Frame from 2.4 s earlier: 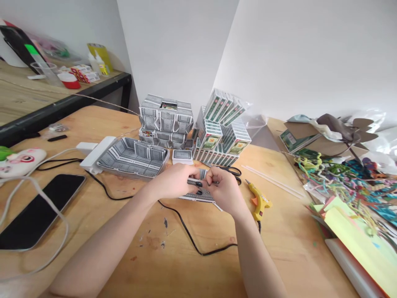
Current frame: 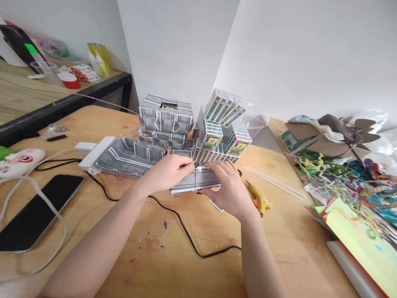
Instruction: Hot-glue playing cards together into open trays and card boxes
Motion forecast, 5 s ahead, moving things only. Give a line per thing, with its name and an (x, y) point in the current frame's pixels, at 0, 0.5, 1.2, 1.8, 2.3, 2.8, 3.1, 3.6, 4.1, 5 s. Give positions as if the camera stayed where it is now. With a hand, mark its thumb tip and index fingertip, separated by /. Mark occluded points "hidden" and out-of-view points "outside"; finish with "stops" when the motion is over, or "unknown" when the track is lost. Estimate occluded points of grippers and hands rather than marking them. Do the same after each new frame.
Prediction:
left hand: (196, 166)/(188, 178) (195, 180)/(185, 183) (198, 178)/(184, 185) (198, 171)/(183, 183) (186, 188)/(195, 164) (186, 186)/(196, 165) (187, 185)/(198, 164) (185, 184)/(196, 166) (188, 182)/(194, 161) (189, 181)/(192, 160)

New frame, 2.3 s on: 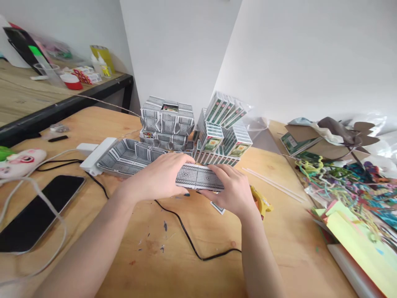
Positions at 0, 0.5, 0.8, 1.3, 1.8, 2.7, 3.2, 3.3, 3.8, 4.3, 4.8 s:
left hand: (187, 189)/(196, 165) (187, 187)/(197, 167) (189, 186)/(199, 166) (186, 186)/(198, 168) (189, 183)/(195, 162) (190, 183)/(193, 162) (188, 184)/(192, 165) (188, 183)/(192, 166) (185, 184)/(186, 173) (186, 179)/(191, 175) (183, 189)/(182, 195)
right hand: (202, 190)/(207, 168) (201, 189)/(206, 168) (202, 190)/(206, 169) (201, 192)/(204, 169) (204, 188)/(210, 169) (205, 186)/(210, 168) (202, 188)/(206, 170) (201, 188)/(205, 170) (200, 193)/(202, 178) (198, 190)/(204, 183) (197, 193)/(198, 194)

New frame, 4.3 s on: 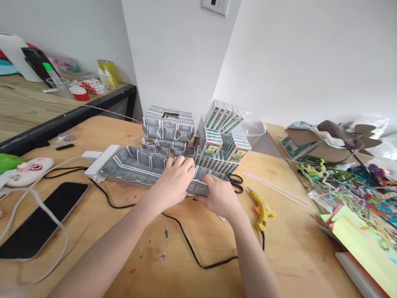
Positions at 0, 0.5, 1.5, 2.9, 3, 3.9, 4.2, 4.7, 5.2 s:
left hand: (187, 185)/(191, 180) (183, 194)/(182, 200) (182, 206)/(184, 206) (177, 207)/(176, 214) (178, 206)/(176, 212) (176, 213)/(177, 217) (175, 213)/(179, 212) (177, 211)/(179, 212) (178, 206)/(180, 206)
right hand: (199, 196)/(204, 188) (198, 198)/(199, 200) (194, 203)/(195, 204) stops

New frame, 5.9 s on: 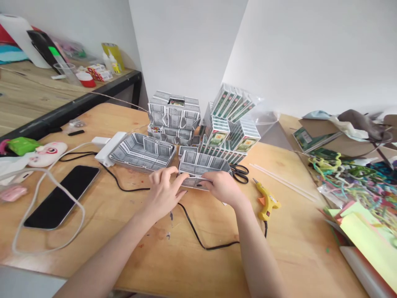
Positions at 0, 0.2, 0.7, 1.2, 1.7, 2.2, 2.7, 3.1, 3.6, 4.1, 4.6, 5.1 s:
open tray made of playing cards: (202, 171) (201, 175) (201, 176) (199, 181) (193, 186) (197, 186) (198, 176) (202, 178) (201, 180) (193, 173) (199, 177) (196, 177)
single playing card: (232, 188) (232, 188) (232, 188) (232, 188) (232, 188) (232, 188) (232, 188) (225, 193) (238, 189) (223, 195) (221, 205) (219, 208)
left hand: (183, 187)/(186, 177) (185, 188)/(191, 178) (185, 192)/(192, 179) (183, 193)/(188, 175) (183, 194)/(185, 176) (187, 196)/(188, 179) (184, 190)/(181, 173) (188, 193)/(186, 173) (190, 198)/(184, 175) (196, 200)/(192, 189) (199, 209)/(199, 208) (203, 212)/(195, 212)
right hand: (202, 182)/(205, 188) (204, 183)/(205, 187) (203, 181)/(202, 181) (203, 195)/(201, 171) (197, 194)/(190, 175) (198, 196)/(193, 179) (238, 171)/(235, 177) (224, 199)/(230, 181) (239, 189)/(241, 188) (226, 192)/(231, 184) (223, 206)/(226, 201) (220, 210)/(222, 206)

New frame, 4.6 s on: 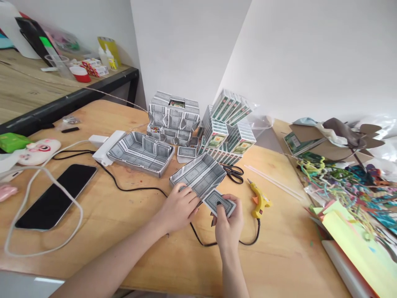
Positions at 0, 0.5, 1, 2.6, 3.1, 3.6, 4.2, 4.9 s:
single playing card: (220, 204) (219, 207) (217, 206) (211, 204) (210, 204) (205, 201) (195, 190) (194, 190)
left hand: (199, 208)/(198, 207) (202, 211)/(195, 211) (203, 211)/(195, 211) (202, 210)/(206, 201) (200, 208)/(205, 200) (199, 203)/(203, 202) (189, 190)/(190, 192) (186, 190)/(187, 195)
right hand: (221, 205)/(224, 200) (219, 209)/(220, 204) (218, 209)/(218, 203) (214, 205)/(212, 196) (212, 201)/(211, 195) (208, 199)/(207, 198) (201, 189)/(196, 191) (202, 190)/(196, 194)

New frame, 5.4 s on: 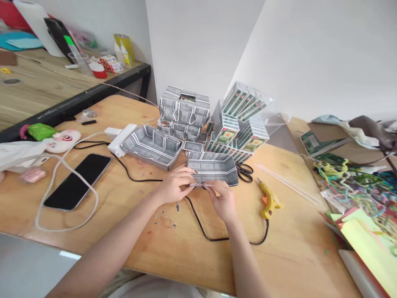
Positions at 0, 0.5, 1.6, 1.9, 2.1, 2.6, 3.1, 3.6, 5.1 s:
open tray made of playing cards: (212, 169) (213, 169) (213, 168) (213, 167) (212, 168) (212, 168) (212, 167) (212, 164) (220, 168)
single playing card: (201, 185) (200, 195) (195, 196) (196, 196) (195, 194) (195, 190) (195, 189) (198, 186) (205, 189)
left hand: (194, 186)/(198, 187) (194, 184)/(196, 191) (190, 185)/(196, 186) (194, 186)/(198, 186) (193, 185)/(197, 186) (194, 179)/(199, 184) (196, 181)/(198, 184) (196, 178)/(199, 181) (196, 179)/(198, 164)
right hand: (208, 186)/(202, 188) (210, 190)/(207, 195) (202, 186)/(199, 184) (202, 185)/(198, 185) (202, 185)/(198, 185) (203, 183)/(201, 187) (201, 182)/(201, 185) (210, 179)/(208, 179) (219, 187)/(221, 173)

